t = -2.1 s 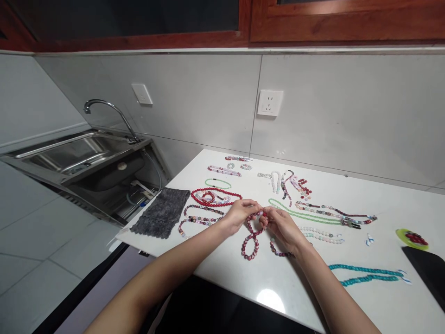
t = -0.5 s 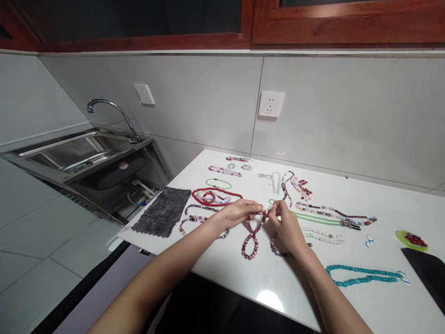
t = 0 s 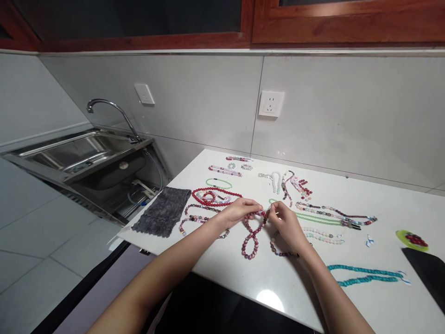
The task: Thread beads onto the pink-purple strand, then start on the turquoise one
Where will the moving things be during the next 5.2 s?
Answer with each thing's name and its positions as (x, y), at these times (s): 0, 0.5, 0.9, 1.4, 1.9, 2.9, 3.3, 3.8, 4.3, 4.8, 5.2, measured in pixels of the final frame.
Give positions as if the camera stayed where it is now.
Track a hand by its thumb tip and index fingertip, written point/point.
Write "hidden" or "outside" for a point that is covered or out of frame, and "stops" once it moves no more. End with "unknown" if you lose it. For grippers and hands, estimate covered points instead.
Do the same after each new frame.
left hand: (263, 209)/(264, 211) (263, 209)/(264, 212) (263, 210)/(264, 213) (264, 215)/(264, 215) (263, 216)/(263, 218) (263, 215)/(262, 217) (263, 213)/(262, 217) (264, 216)/(263, 219) (265, 220)/(263, 221) (266, 224)/(261, 225) (266, 228)/(262, 227)

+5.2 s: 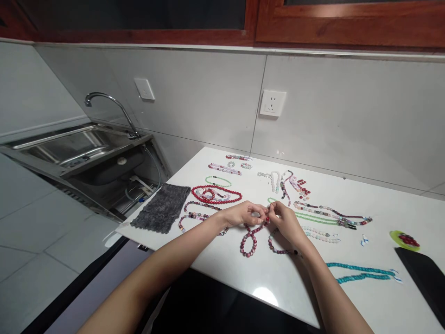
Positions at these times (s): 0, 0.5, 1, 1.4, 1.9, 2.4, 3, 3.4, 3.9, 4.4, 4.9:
left hand: (265, 226)/(261, 224) (265, 227)/(261, 225) (265, 211)/(263, 213) (270, 201)/(269, 204) (272, 204)/(270, 209) (272, 208)/(269, 208) (266, 220)/(270, 209) (266, 211)/(269, 211) (266, 209)/(270, 209) (268, 213)/(268, 212) (271, 212)/(268, 210)

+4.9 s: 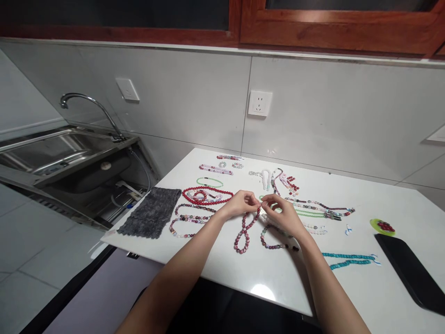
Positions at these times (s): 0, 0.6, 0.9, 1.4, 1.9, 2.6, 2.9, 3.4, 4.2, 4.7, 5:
left hand: (262, 209)/(259, 207) (258, 211)/(259, 210) (254, 211)/(255, 212) (256, 211)/(255, 211) (256, 213)/(257, 214) (260, 216)/(261, 214) (261, 219)/(260, 215) (262, 217)/(260, 215) (262, 201)/(263, 200) (263, 205)/(262, 204) (263, 205)/(263, 205)
right hand: (267, 205)/(263, 204) (264, 212)/(265, 214) (264, 212)/(266, 214) (263, 209)/(264, 213) (264, 210)/(266, 214) (264, 208)/(266, 213) (266, 209)/(268, 212) (267, 207)/(270, 211) (266, 203)/(263, 204) stops

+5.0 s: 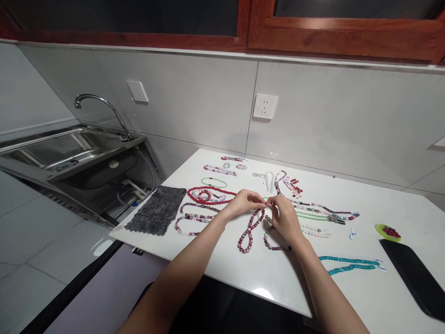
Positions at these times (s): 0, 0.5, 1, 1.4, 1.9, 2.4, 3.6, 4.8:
pink-purple bead strand: (250, 228) (250, 228) (250, 228) (250, 228) (250, 229) (250, 229) (252, 226) (253, 245)
left hand: (267, 207)/(267, 207) (267, 203)/(267, 202) (268, 203)/(266, 202) (268, 204)/(266, 201) (268, 206)/(267, 204) (267, 205)/(266, 204) (263, 194)/(262, 193) (254, 231)/(251, 226)
right hand: (272, 206)/(268, 207) (269, 203)/(267, 203) (269, 203)/(267, 205) (269, 204)/(266, 203) (270, 206)/(266, 208) (270, 205)/(266, 206) (268, 201)/(263, 203) (258, 210)/(255, 215)

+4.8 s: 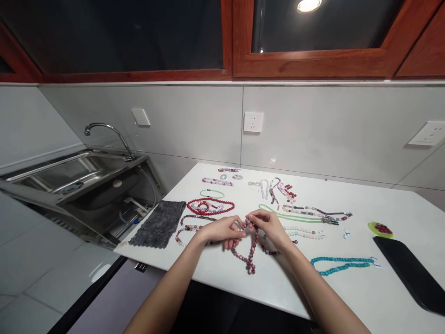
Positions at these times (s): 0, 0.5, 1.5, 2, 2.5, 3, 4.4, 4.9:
pink-purple bead strand: (248, 249) (255, 236) (255, 239) (254, 242) (253, 242) (253, 238) stops
left hand: (248, 235)/(246, 232) (258, 210)/(257, 209) (252, 220)/(254, 223) (249, 228)/(250, 231) (250, 225)/(250, 228) (251, 219)/(252, 222) unknown
right hand: (250, 215)/(249, 221) (258, 209)/(253, 212) (256, 214)/(250, 217) (250, 223)/(248, 221) (255, 219)/(252, 223) (257, 216)/(254, 219) (254, 214)/(252, 214) (254, 214)/(253, 215)

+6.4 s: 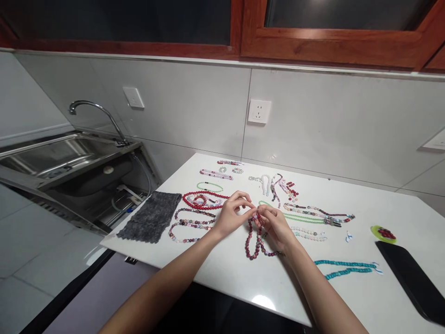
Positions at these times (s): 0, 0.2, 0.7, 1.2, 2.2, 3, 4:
left hand: (255, 211)/(256, 210) (256, 211)/(256, 211) (254, 213)/(253, 213) (255, 218)/(254, 215) (255, 226)/(258, 224) (257, 226)/(260, 225) (256, 214)/(255, 214)

